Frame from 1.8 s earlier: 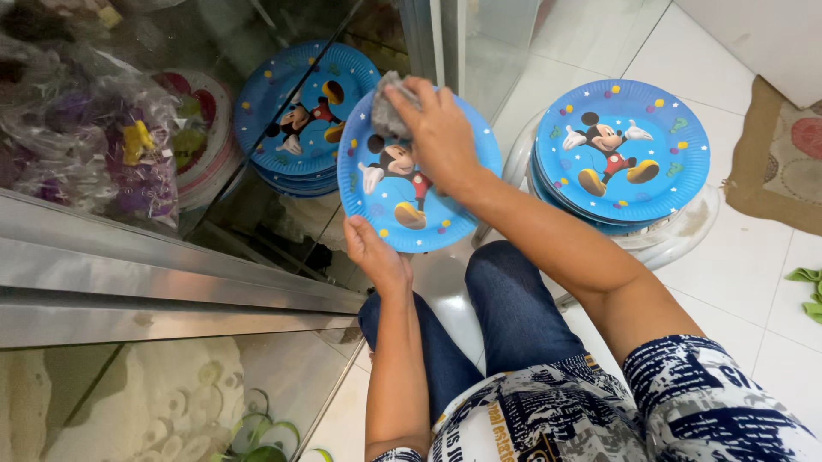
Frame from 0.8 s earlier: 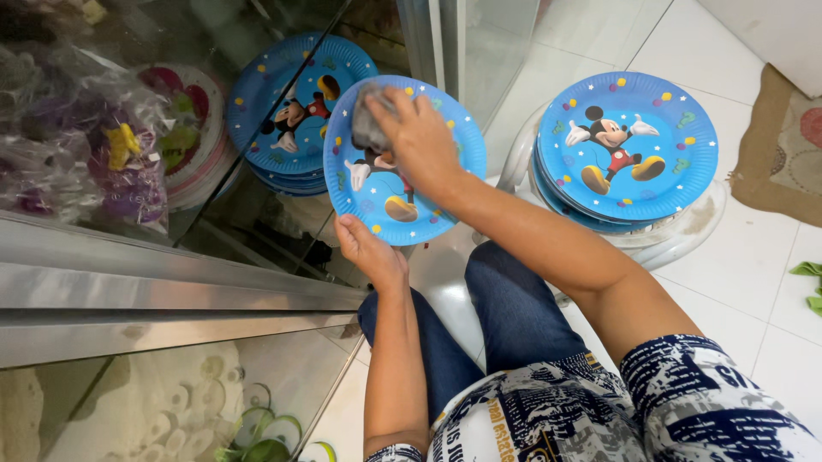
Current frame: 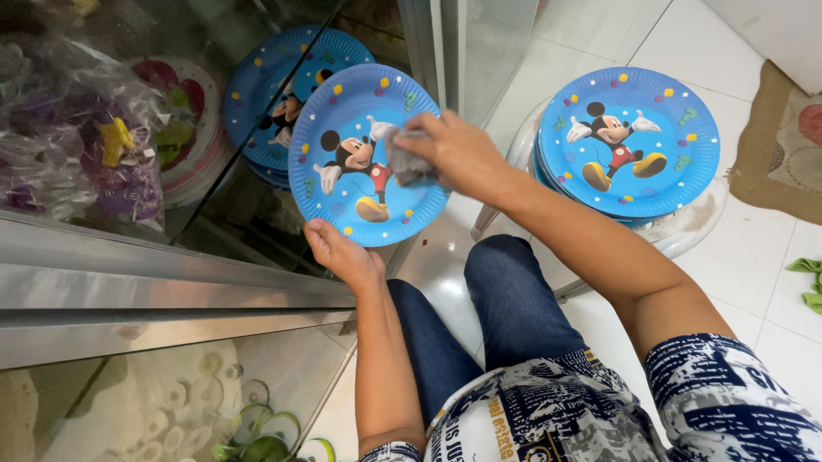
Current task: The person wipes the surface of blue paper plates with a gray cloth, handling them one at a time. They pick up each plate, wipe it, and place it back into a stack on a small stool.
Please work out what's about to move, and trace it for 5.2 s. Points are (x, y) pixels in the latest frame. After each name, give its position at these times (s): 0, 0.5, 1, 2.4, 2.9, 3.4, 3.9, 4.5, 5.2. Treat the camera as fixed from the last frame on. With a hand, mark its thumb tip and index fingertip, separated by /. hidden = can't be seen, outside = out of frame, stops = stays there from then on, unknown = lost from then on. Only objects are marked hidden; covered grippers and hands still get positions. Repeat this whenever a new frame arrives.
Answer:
blue Mickey Mouse paper plate: (370, 154) (404, 160) (385, 157) (393, 167) (405, 174) (373, 171) (365, 165) (359, 162) (399, 162)
gray cloth: (410, 158) (381, 94) (340, 200) (394, 98) (330, 175) (376, 111) (353, 215) (404, 163) (349, 122)
left hand: (312, 215)/(314, 199) (335, 219)/(353, 204) (326, 217)/(325, 200) (329, 230)/(347, 217) (342, 228)/(339, 214) (312, 230)/(311, 214) (310, 223)/(308, 209) (299, 221)/(302, 207) (331, 218)/(351, 212)
right hand: (443, 167)/(400, 144) (429, 123)/(383, 70) (374, 212)/(331, 184) (415, 118)/(394, 71) (346, 172)/(321, 160) (391, 118)/(375, 92) (376, 207)/(340, 203) (443, 173)/(398, 153) (391, 144)/(345, 101)

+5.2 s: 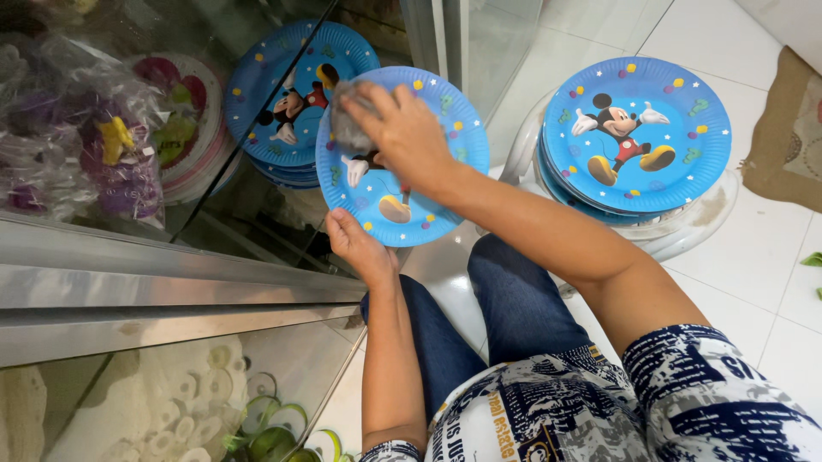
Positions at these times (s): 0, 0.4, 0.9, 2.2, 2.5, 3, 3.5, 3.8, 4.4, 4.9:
blue Mickey Mouse paper plate: (402, 157) (395, 159) (386, 163) (360, 156) (377, 160) (412, 163) (413, 165) (383, 158) (292, 96) (294, 98)
gray cloth: (351, 117) (335, 172) (381, 91) (402, 199) (430, 136) (379, 124) (356, 142) (395, 103) (494, 76) (584, 74)
left hand: (334, 214)/(354, 208) (328, 217)/(344, 203) (324, 214)/(327, 197) (300, 218)/(300, 202) (312, 215)/(312, 201) (338, 213)/(357, 206) (333, 208)/(356, 212) (308, 206)/(324, 192) (265, 150)/(257, 136) (272, 153)/(257, 146)
right hand: (393, 139)/(346, 95) (350, 166)/(322, 152) (392, 122)/(380, 68) (437, 197)/(395, 194) (465, 149)/(431, 125) (390, 161)/(379, 98) (379, 139)/(346, 119) (421, 105)/(393, 76) (516, 110)/(491, 45) (598, 94)/(583, 40)

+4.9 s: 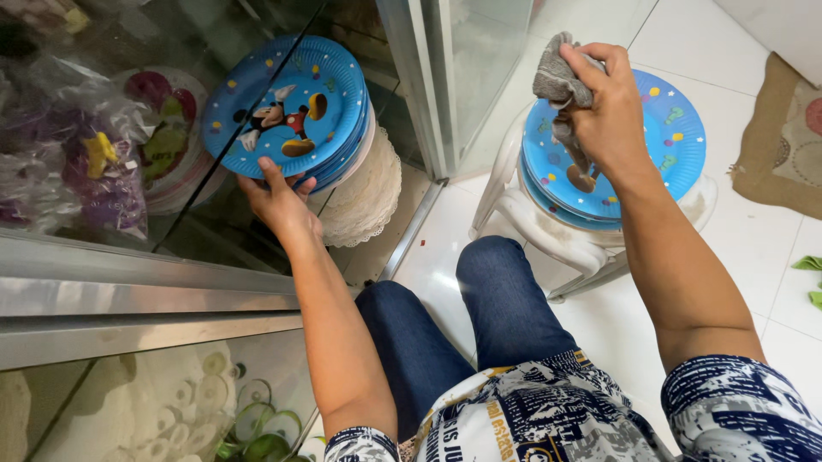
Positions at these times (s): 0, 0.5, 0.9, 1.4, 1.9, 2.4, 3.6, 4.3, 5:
blue Mickey Mouse paper plate: (614, 144) (614, 144) (614, 144) (614, 144) (614, 144) (616, 140) (550, 125) (417, 157) (377, 169)
gray cloth: (563, 83) (596, 94) (593, 114) (591, 132) (582, 133) (582, 134) (538, 124) (389, 182) (405, 123)
left hand: (261, 162)/(247, 155) (268, 158)/(234, 165) (413, 161)/(409, 143) (516, 169)/(525, 159) (515, 165)/(526, 156) (527, 161)/(537, 150) (486, 155)/(498, 146) (362, 200)/(368, 180) (323, 217)/(322, 197)
right hand: (577, 103)/(560, 51) (603, 107)/(600, 51) (588, 123)/(598, 73) (586, 139)/(598, 94) (576, 142)/(590, 97) (577, 144)/(588, 98) (544, 137)/(537, 82) (418, 193)/(374, 169) (437, 139)/(397, 111)

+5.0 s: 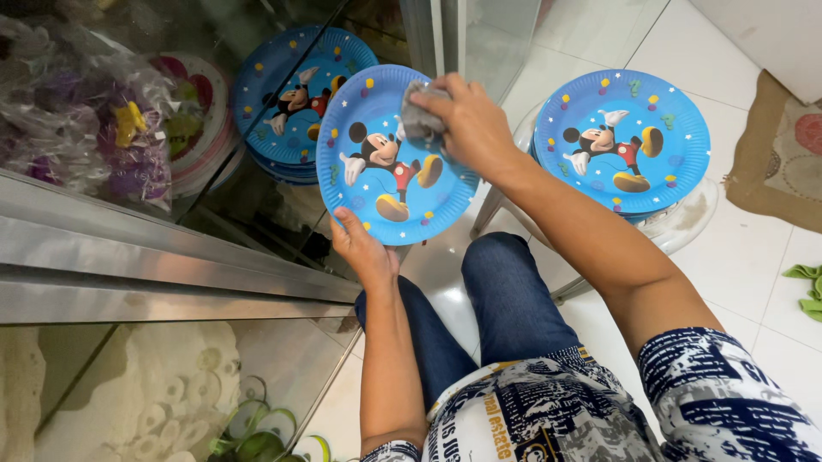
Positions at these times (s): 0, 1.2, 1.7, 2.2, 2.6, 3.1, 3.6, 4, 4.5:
blue Mickey Mouse paper plate: (398, 154) (395, 162) (396, 163) (361, 158) (379, 154) (401, 149) (391, 151) (393, 154) (386, 152)
gray cloth: (421, 115) (337, 126) (350, 131) (359, 205) (389, 110) (342, 128) (337, 132) (375, 90) (343, 150)
left hand: (337, 204)/(336, 185) (329, 214)/(334, 192) (329, 210)/(338, 190) (308, 212)/(307, 192) (312, 213)/(326, 187) (326, 204)/(340, 178) (320, 204)/(331, 182) stops
right hand: (452, 133)/(414, 102) (366, 148)/(330, 108) (376, 158)/(343, 118) (389, 206)/(344, 196) (409, 121)/(378, 93) (374, 127)/(336, 101) (358, 150)/(334, 115) (417, 103)/(378, 63) (361, 152)/(335, 133)

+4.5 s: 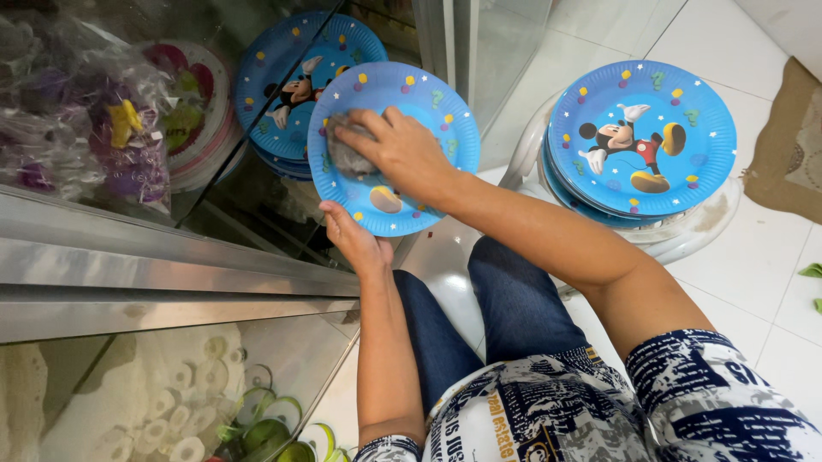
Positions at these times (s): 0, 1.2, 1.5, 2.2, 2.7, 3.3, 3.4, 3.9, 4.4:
blue Mickey Mouse paper plate: (393, 149) (367, 147) (380, 147) (414, 150) (412, 148) (402, 151) (403, 151) (384, 143) (378, 145)
gray cloth: (348, 146) (422, 158) (434, 113) (394, 68) (337, 157) (391, 83) (388, 86) (351, 196) (404, 134)
left hand: (325, 201)/(335, 178) (304, 208)/(309, 186) (309, 214)/(322, 182) (337, 201)/(357, 176) (332, 197)/(344, 172) (327, 205)/(343, 178) (328, 206)/(343, 179) (319, 194)/(325, 173) (311, 201)/(321, 180)
right hand: (367, 148)/(340, 129) (456, 159)/(419, 155) (456, 109)/(427, 97) (435, 75)/(398, 39) (340, 186)/(330, 141) (419, 82)/(394, 53) (414, 120)/(391, 59) (372, 188)/(339, 179) (435, 140)/(393, 119)

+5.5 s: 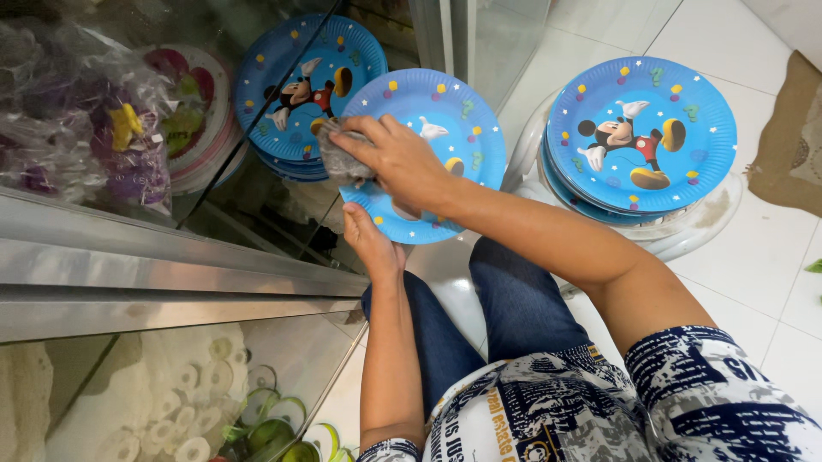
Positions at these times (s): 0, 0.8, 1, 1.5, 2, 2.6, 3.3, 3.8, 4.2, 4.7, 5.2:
blue Mickey Mouse paper plate: (420, 155) (411, 156) (398, 150) (375, 148) (378, 150) (399, 146) (402, 158) (407, 156) (404, 157) (387, 158) (362, 152)
gray cloth: (342, 155) (376, 119) (355, 171) (388, 210) (422, 142) (356, 169) (368, 89) (350, 136) (338, 146) (389, 94) (420, 132)
left hand: (340, 201)/(358, 181) (338, 208)/(354, 183) (327, 202)/(338, 180) (316, 206)/(323, 185) (315, 211)/(319, 190) (336, 201)/(336, 179) (335, 207)/(336, 186) (338, 210)/(349, 185) (333, 214)/(344, 188) (316, 218)/(327, 189) (305, 215)/(307, 193)
right hand: (371, 164)/(338, 138) (401, 138)/(366, 98) (376, 183)/(340, 161) (422, 204)/(373, 215) (450, 143)/(413, 139) (385, 185)/(347, 154) (393, 102)/(360, 73) (371, 137)/(339, 119) (353, 141)/(326, 126) (410, 90)/(382, 70) (434, 128)/(421, 120)

